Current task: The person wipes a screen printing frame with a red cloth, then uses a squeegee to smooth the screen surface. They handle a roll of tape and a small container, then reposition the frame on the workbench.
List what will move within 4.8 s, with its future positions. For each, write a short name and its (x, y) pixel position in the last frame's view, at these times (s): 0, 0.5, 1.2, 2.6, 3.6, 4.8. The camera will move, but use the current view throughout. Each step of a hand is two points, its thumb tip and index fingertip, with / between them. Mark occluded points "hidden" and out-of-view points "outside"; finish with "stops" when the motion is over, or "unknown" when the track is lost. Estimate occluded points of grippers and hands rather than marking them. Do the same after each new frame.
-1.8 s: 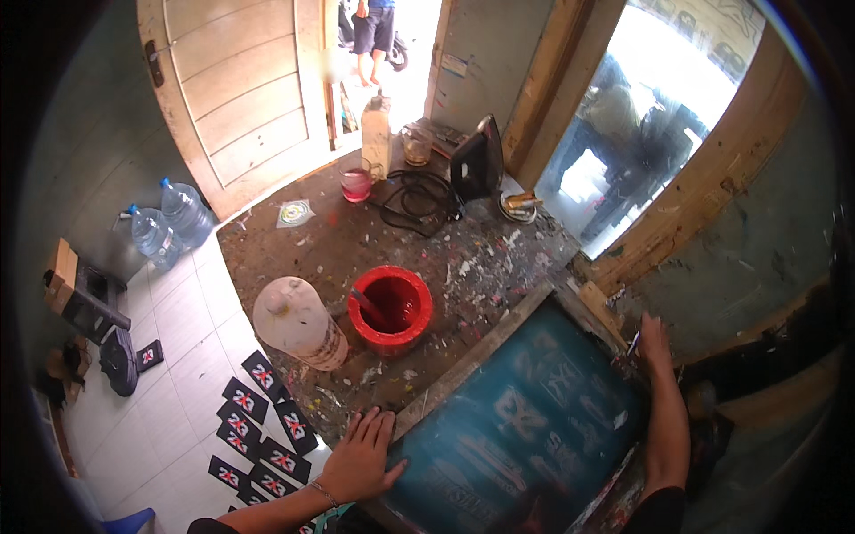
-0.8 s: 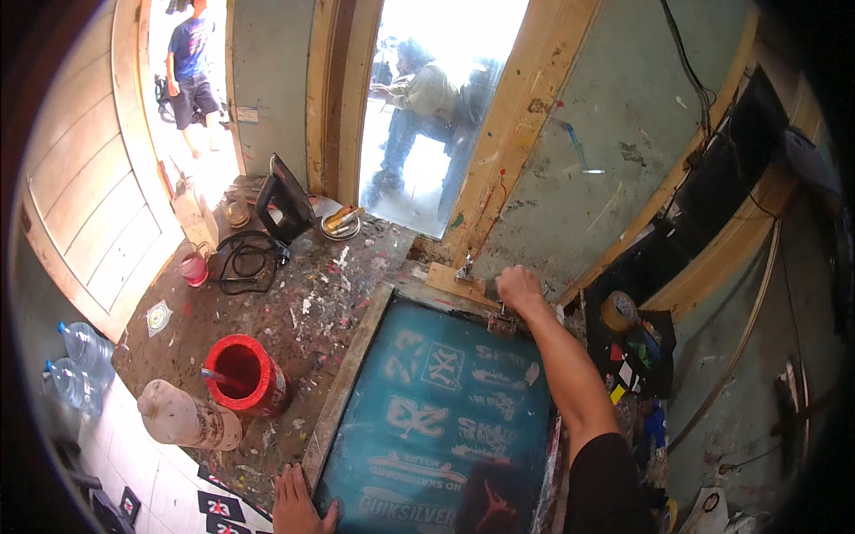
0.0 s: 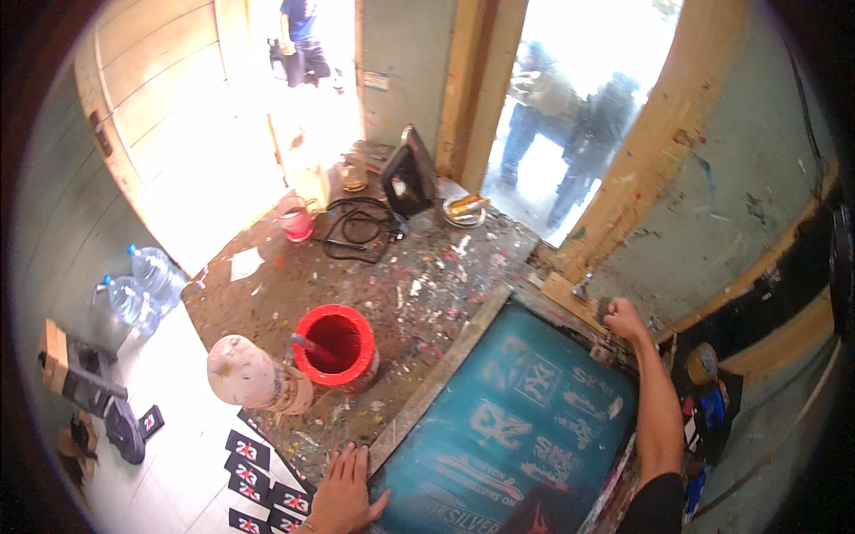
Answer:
wooden screen printing frame with teal mesh: (505, 425) (511, 426) (512, 427) (584, 454) (715, 402) (521, 440)
metal screw clamp: (605, 344) (631, 329) (399, 280) hidden (414, 285) (414, 285)
left hand: (390, 497)/(361, 451) (393, 497)/(364, 452) (388, 492)/(359, 445) (366, 493)/(342, 455) (395, 387)/(377, 362) (343, 437)/(338, 432)
right hand: (608, 316)/(614, 317) (630, 295)/(635, 299) (425, 266)/(433, 267) outside outside (594, 504)/(605, 489)

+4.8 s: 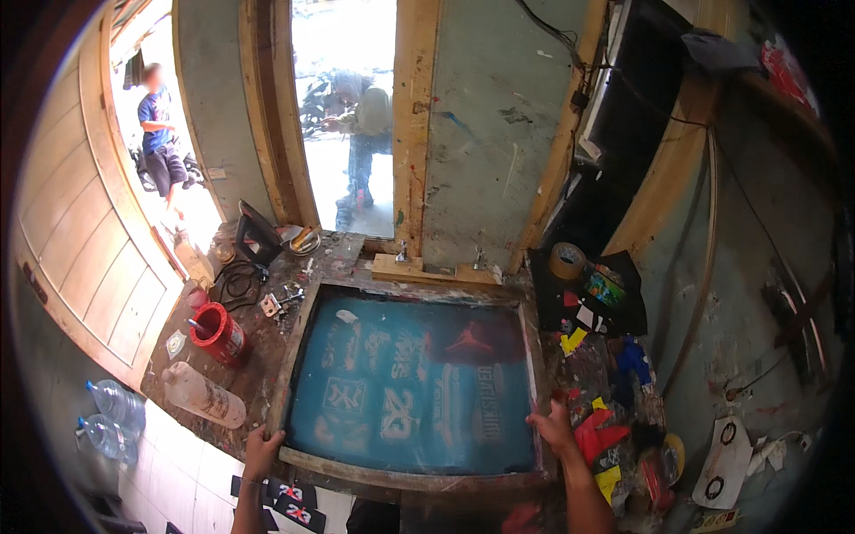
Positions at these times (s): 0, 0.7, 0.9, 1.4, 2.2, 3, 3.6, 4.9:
wooden screen printing frame with teal mesh: (412, 384) (417, 376) (414, 378) (406, 374) (410, 373) (405, 375) (437, 311) (403, 420)
left hand: (281, 433)/(279, 434) (278, 413)/(270, 407) (280, 417)/(269, 410) (288, 409)/(274, 401) (288, 410)/(275, 402) (289, 416)/(277, 401) (284, 388)/(297, 390) (398, 533)/(401, 533)
right hand: (528, 417)/(533, 400) (527, 401)/(543, 397) (529, 403)/(546, 396) (532, 396)/(549, 391) (531, 395)/(549, 389) (543, 394)/(557, 388) (692, 258)/(699, 233) (506, 436)/(514, 419)

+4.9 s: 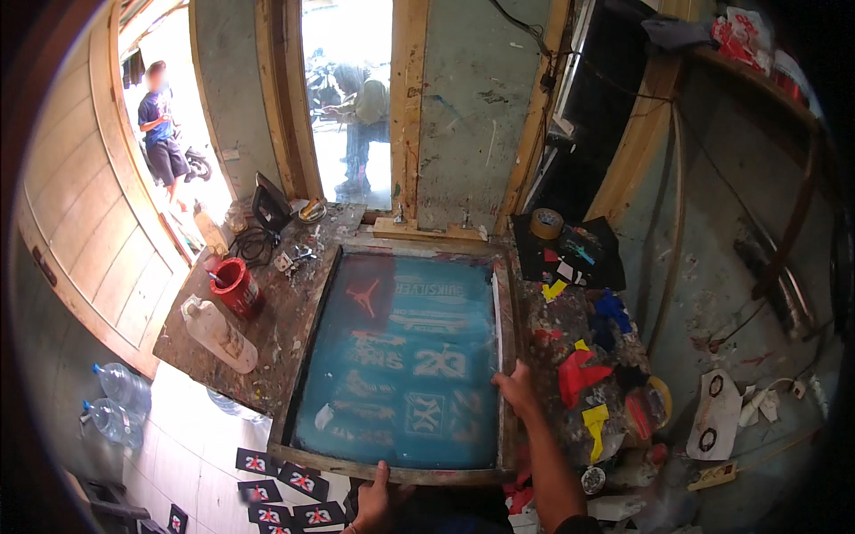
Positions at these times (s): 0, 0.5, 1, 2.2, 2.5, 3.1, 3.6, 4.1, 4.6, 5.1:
wooden screen printing frame with teal mesh: (401, 358) (409, 340) (405, 341) (404, 340) (406, 341) (408, 337) (407, 340) (406, 340) (413, 337) (413, 337)
left hand: (398, 468)/(401, 474) (382, 432)/(402, 444) (377, 431)/(401, 442) (396, 455)/(397, 468) (378, 456)/(384, 462) (307, 385)/(295, 364) (304, 371)/(296, 352) (294, 359)/(283, 341) (319, 489)/(332, 507) (380, 505)/(385, 511)
right hand: (496, 376)/(502, 361) (492, 353)/(499, 343) (483, 346)/(506, 335) (493, 369)/(514, 343) (496, 371)/(516, 346) (496, 369)/(514, 346) (494, 372)/(513, 349) (490, 362)/(515, 339) (544, 444)/(545, 436) (485, 447)/(478, 443)

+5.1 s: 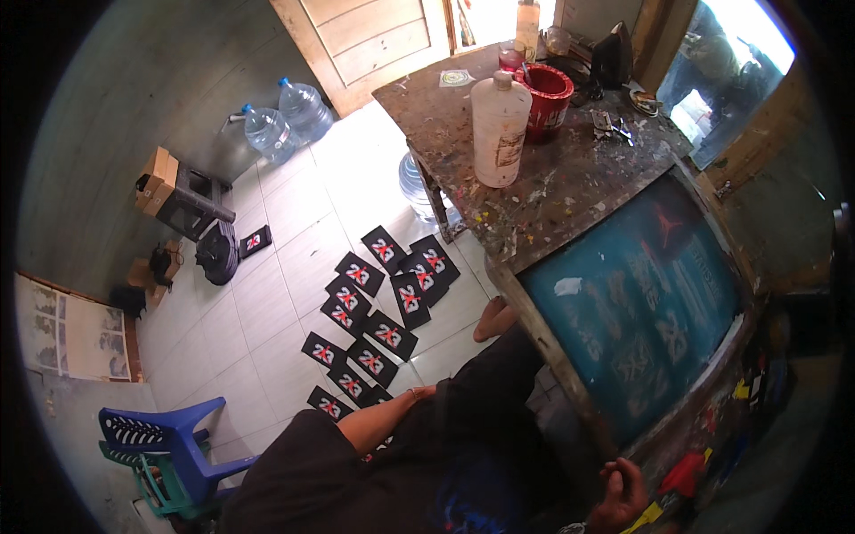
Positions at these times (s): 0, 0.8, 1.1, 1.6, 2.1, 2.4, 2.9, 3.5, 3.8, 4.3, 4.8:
dark navy cloth: (689, 516) (689, 516) (689, 516) (689, 516) (689, 516) (689, 516) (673, 504) outside outside outside outside
left hand: (452, 383)/(448, 390) (417, 338)/(417, 346) (454, 312)/(452, 318) (460, 327)/(458, 325) (486, 324)/(495, 309) (577, 342)/(579, 342) (576, 381)/(578, 378) (679, 501)/(685, 500) outside (662, 533)/(671, 529) outside/(656, 528)
right hand: (617, 472)/(615, 461) (678, 408)/(677, 401) (650, 446)/(657, 438) (668, 502)/(679, 495) (650, 496)/(657, 488) (680, 502)/(688, 497) (669, 517)/(680, 513) outside outside outside outside

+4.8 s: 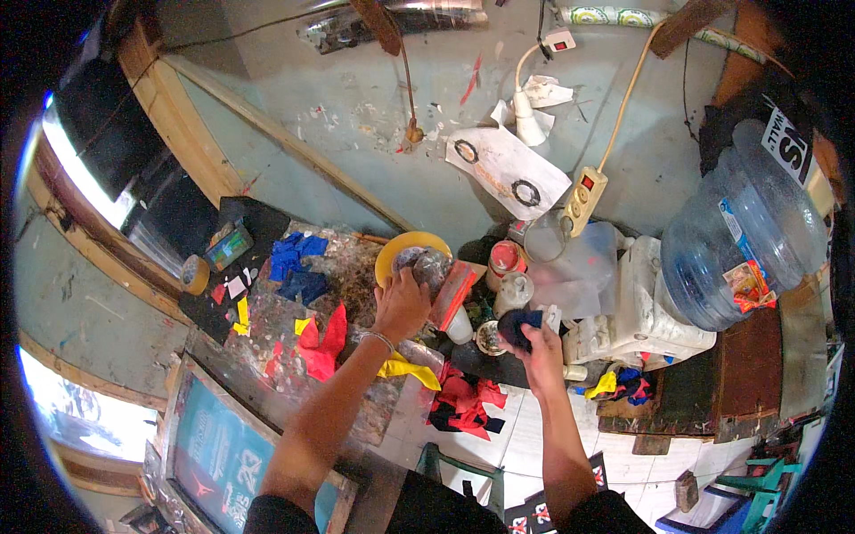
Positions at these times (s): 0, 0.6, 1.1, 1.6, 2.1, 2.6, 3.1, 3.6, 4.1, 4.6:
dark navy cloth: (518, 328) (471, 270) (448, 325) (461, 278) (493, 286) (469, 270) (463, 259) (445, 331) (464, 265) (477, 296)
left hand: (425, 292)/(408, 277) (430, 280)/(408, 265) (427, 276)/(407, 270) (432, 277)/(410, 270) (431, 274)/(409, 266) (431, 274)/(410, 268) (430, 274)/(409, 267) (426, 273)/(404, 265) (429, 272)/(408, 267) (422, 273)/(400, 267)
right hand: (525, 325)/(518, 318) (473, 272)/(476, 257) (453, 335)/(453, 323) (469, 288)/(469, 278) (495, 284)/(490, 277) (483, 278)/(478, 254) (470, 265)/(469, 248) (464, 332)/(454, 320) (470, 272)/(469, 262) (484, 301)/(483, 290)

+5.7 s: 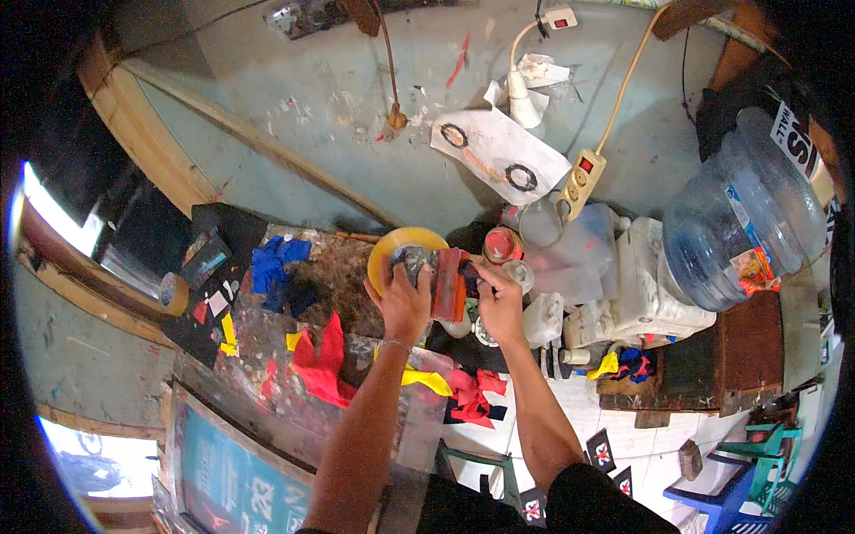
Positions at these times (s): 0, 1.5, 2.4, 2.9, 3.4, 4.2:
dark navy cloth: (470, 278) (527, 342) (452, 267) (455, 338) (444, 328) (448, 305)
squeegee with red-orange blade: (445, 283) (418, 292) (438, 299) stops
left hand: (426, 270)/(400, 266) (401, 256)/(405, 249) (413, 272)/(415, 261) stops
right hand: (482, 282)/(475, 265) (539, 344)/(536, 332) (463, 289)/(458, 266) (465, 333)/(458, 319) (452, 339)/(453, 316) (460, 312)/(456, 290)

